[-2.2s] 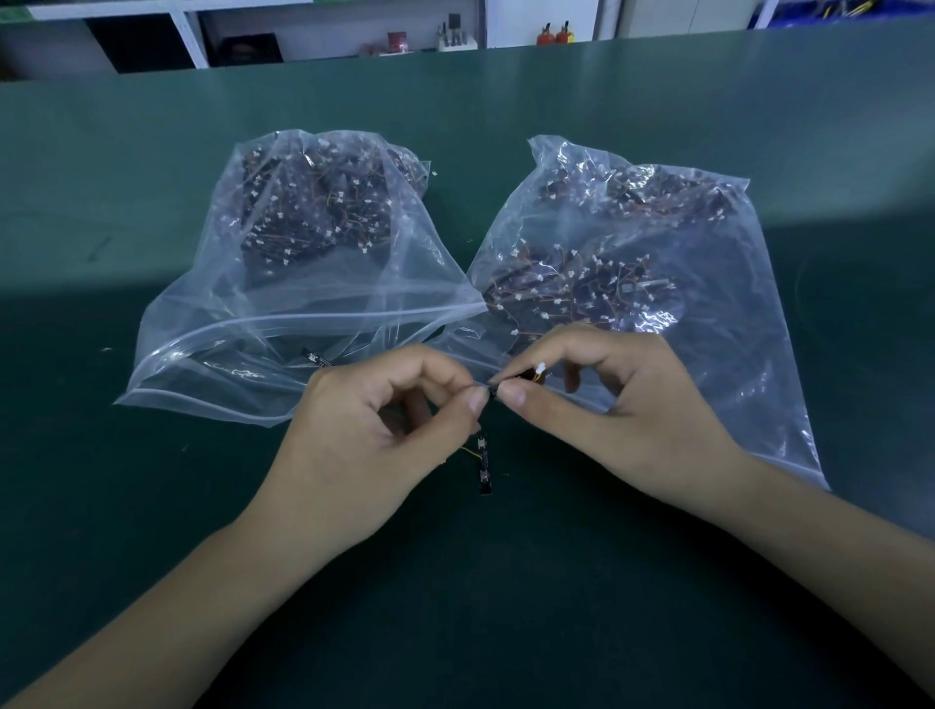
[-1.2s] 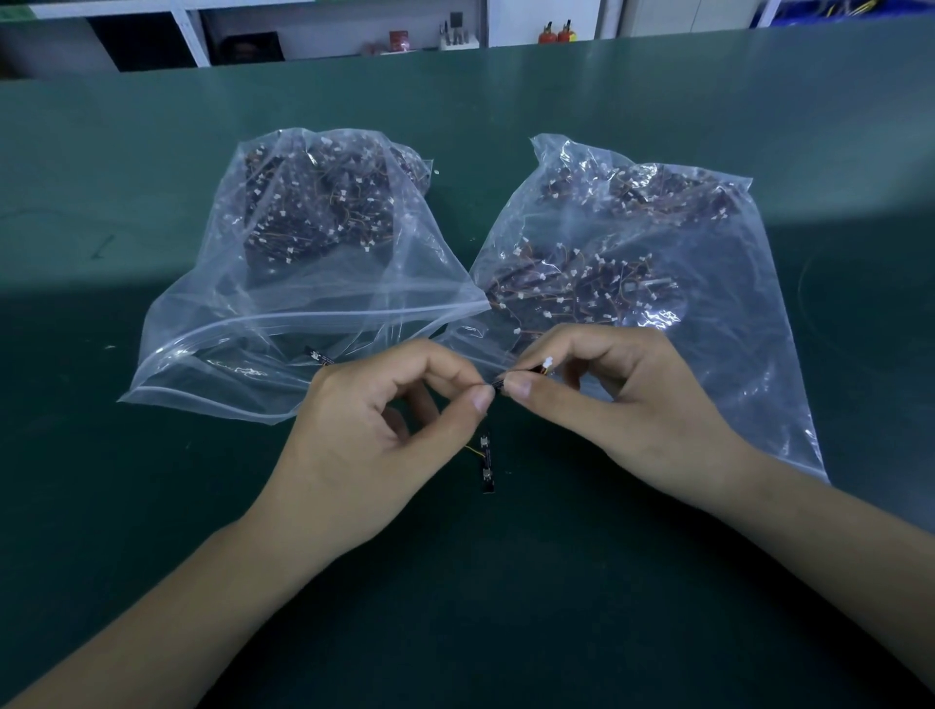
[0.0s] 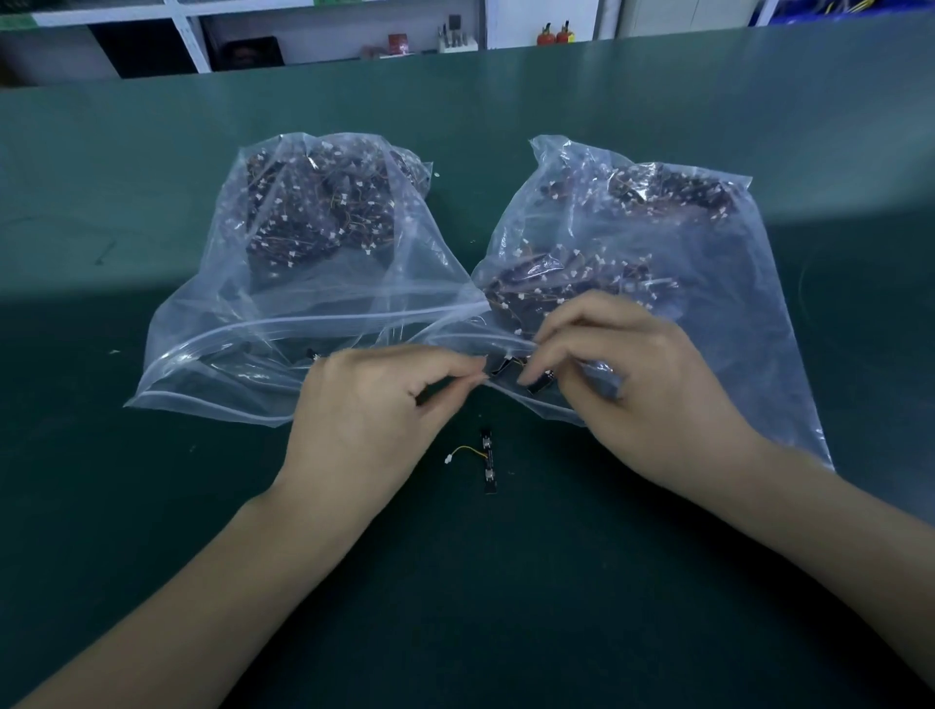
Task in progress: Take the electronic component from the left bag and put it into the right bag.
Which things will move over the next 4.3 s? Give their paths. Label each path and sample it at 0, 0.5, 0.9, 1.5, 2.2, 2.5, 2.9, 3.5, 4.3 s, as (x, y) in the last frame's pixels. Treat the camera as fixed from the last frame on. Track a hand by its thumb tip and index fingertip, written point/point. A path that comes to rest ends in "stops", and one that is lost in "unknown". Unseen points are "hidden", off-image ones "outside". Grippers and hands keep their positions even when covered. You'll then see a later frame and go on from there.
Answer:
small black circuit board with wire: (488, 459) (488, 459) (481, 462) (486, 449) (494, 436) (488, 431) (486, 429) (477, 421) (502, 380)
left hand: (469, 375)/(476, 361) (480, 389)/(463, 401) (474, 446)/(466, 451) (460, 422)/(451, 442) (446, 417)/(438, 440) (483, 435)/(445, 423) (469, 409)/(442, 412) (472, 379)/(463, 383) (470, 377)/(468, 393)
right hand: (567, 362)/(530, 375) (537, 393)/(508, 386) (546, 390)/(513, 383) (532, 397)/(501, 389) (532, 398)/(502, 389) (532, 399)/(502, 386) (525, 409)/(496, 388) (506, 401)/(505, 407) (525, 385)/(523, 390)

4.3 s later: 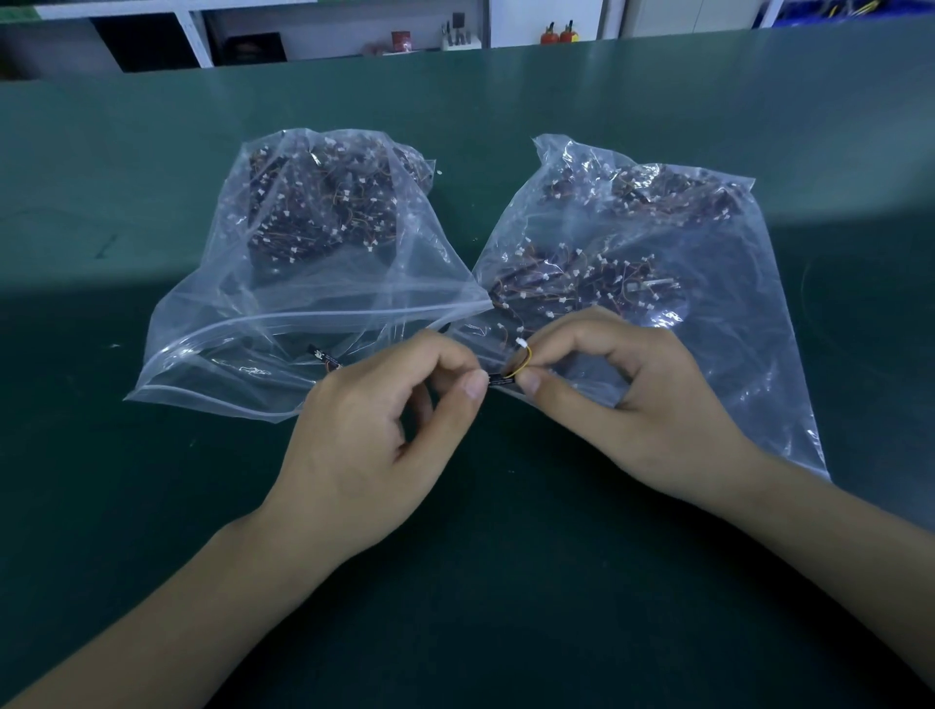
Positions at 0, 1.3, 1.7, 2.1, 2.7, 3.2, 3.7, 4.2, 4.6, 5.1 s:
small black circuit board with wire: (323, 358) (323, 358) (323, 358) (323, 358) (323, 358) (326, 360) (329, 362) (394, 325) (496, 422) (506, 382)
left hand: (472, 374)/(470, 390) (474, 380)/(472, 402) (478, 376)/(488, 362) (450, 369)/(476, 362) (475, 393)/(505, 347) (385, 326)/(345, 379) (353, 367)/(335, 351) (402, 311)/(357, 361) (517, 426)/(463, 437) (480, 393)/(464, 420)
right hand: (527, 383)/(524, 388) (524, 387)/(524, 392) (528, 382)/(520, 380) (562, 367)/(532, 350) (572, 364)/(511, 344) (527, 400)/(487, 373) (522, 396)/(494, 370) (524, 375)/(506, 374) (518, 380)/(519, 405) (534, 359)/(534, 388)

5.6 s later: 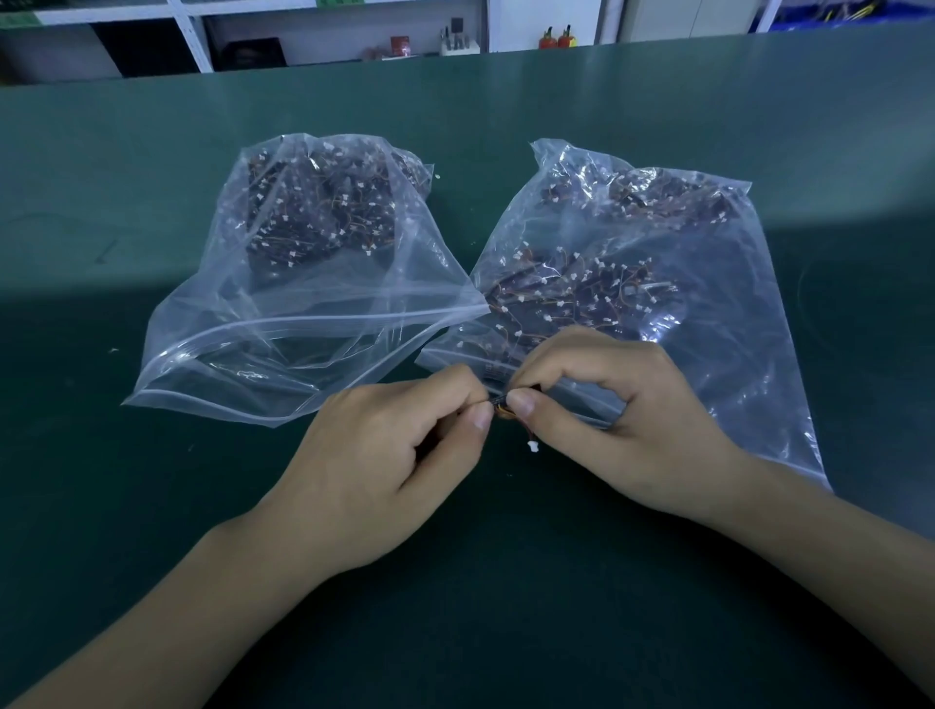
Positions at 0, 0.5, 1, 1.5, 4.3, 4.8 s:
small black circuit board with wire: (503, 401) (502, 401) (503, 398) (497, 363) hidden hidden
left hand: (478, 403)/(466, 435) (478, 408)/(463, 442) (476, 398)/(471, 431) (461, 375)/(461, 371) unknown
right hand: (514, 392)/(517, 413) (512, 393)/(518, 414) (515, 391)/(521, 412) (553, 355)/(533, 340) (505, 416)/(475, 361) (507, 418)/(472, 372)

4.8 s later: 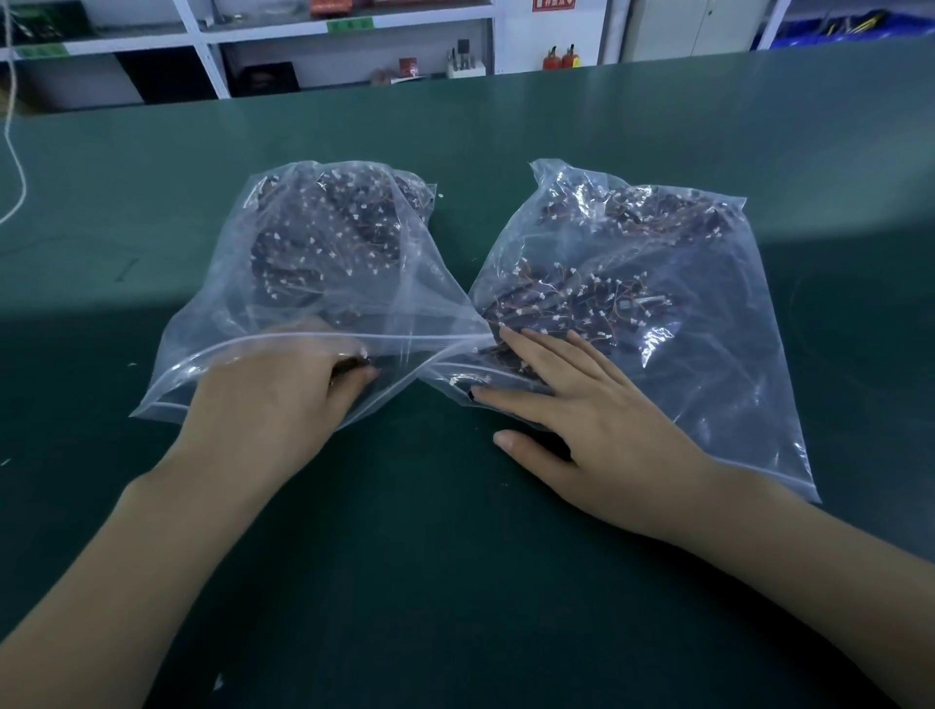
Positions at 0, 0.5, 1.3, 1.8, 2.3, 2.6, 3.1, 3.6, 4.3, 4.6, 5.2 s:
small black circuit board with wire: (351, 364) (365, 361) (506, 424) (502, 403) (507, 387) (493, 396) (505, 403) (492, 402) stops
small black circuit board with wire: hidden (339, 368) (483, 394) (453, 386) (465, 477) (459, 495) stops
left hand: (368, 354)/(356, 360) (353, 350)/(354, 349) (483, 429)/(474, 383) (420, 362)/(449, 359) (458, 447)/(475, 426) (475, 455)/(472, 454) (471, 399)/(469, 426) (466, 408)/(469, 420) (465, 402)/(466, 415) stops
right hand: (502, 430)/(470, 385) (509, 410)/(483, 401) (508, 420)/(510, 414) (503, 406)/(519, 406) (514, 394)/(512, 388) (506, 405)/(496, 382) (498, 411)/(493, 381) (510, 388)/(515, 407) (505, 396)/(512, 412) (503, 406)/(510, 419) (507, 409)/(511, 418)

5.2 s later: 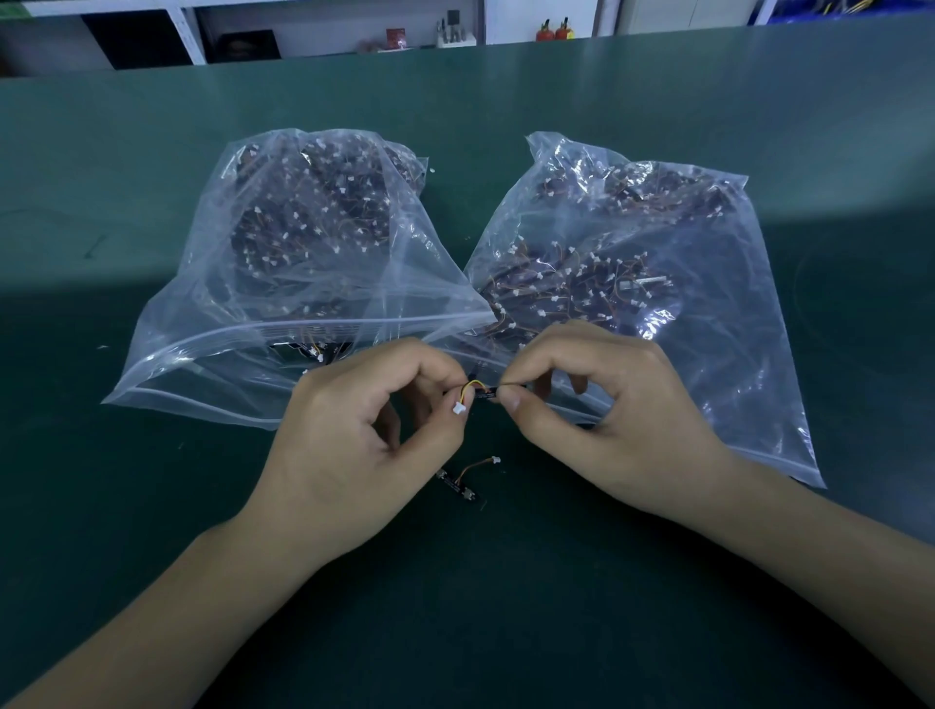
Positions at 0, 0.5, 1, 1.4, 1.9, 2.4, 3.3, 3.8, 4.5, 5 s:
small black circuit board with wire: (486, 392) (486, 394) (469, 388) (479, 368) (472, 387) hidden hidden hidden hidden hidden
small black circuit board with wire: (457, 485) (457, 485) (457, 485) (457, 485) (457, 485) (475, 463) (481, 411) (485, 380) (487, 386) (489, 395)
left hand: (461, 392)/(458, 405) (459, 394)/(457, 407) (449, 388)/(461, 377) (440, 370)/(461, 365) (467, 381)/(474, 364) (515, 466)/(484, 454) (471, 371)/(465, 379) (453, 369)/(440, 409) (458, 383)/(454, 415) (462, 390)/(451, 423)
right hand: (506, 394)/(510, 403) (506, 396)/(509, 403) (564, 359)/(533, 373) (568, 367)/(506, 374) (526, 398)/(486, 382) (519, 394)/(495, 370) (483, 416)/(483, 428) (507, 375)/(504, 400) (508, 378)/(505, 402) (511, 384)/(508, 406)

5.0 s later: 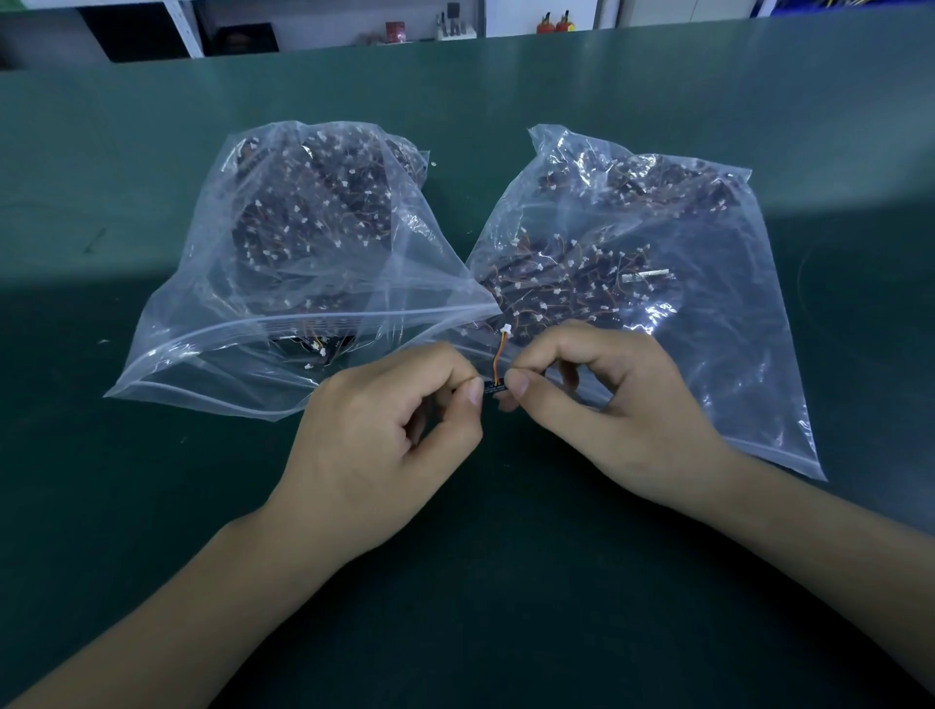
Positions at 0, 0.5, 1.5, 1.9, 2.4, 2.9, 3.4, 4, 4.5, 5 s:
small black circuit board with wire: (495, 387) (508, 358) (493, 369) (478, 353) hidden hidden hidden hidden hidden hidden
small black circuit board with wire: hidden hidden hidden hidden hidden hidden (330, 341) (421, 352) (485, 384) (491, 385)
left hand: (467, 383)/(456, 416) (466, 361)/(475, 350) (467, 373)/(481, 379) (456, 356)/(470, 340) (469, 378)/(481, 367) (338, 307)/(309, 375) (338, 347)/(301, 380) (402, 366)/(384, 395) (457, 381)/(455, 391) (469, 387)/(463, 392)
right hand: (516, 377)/(513, 399) (504, 374)/(504, 349) (558, 374)/(498, 380) (542, 383)/(490, 346) (512, 398)/(475, 353) (507, 396)/(479, 355) (509, 390)/(486, 374) (519, 364)/(498, 355) (510, 374)/(506, 383) (509, 378)/(515, 386)

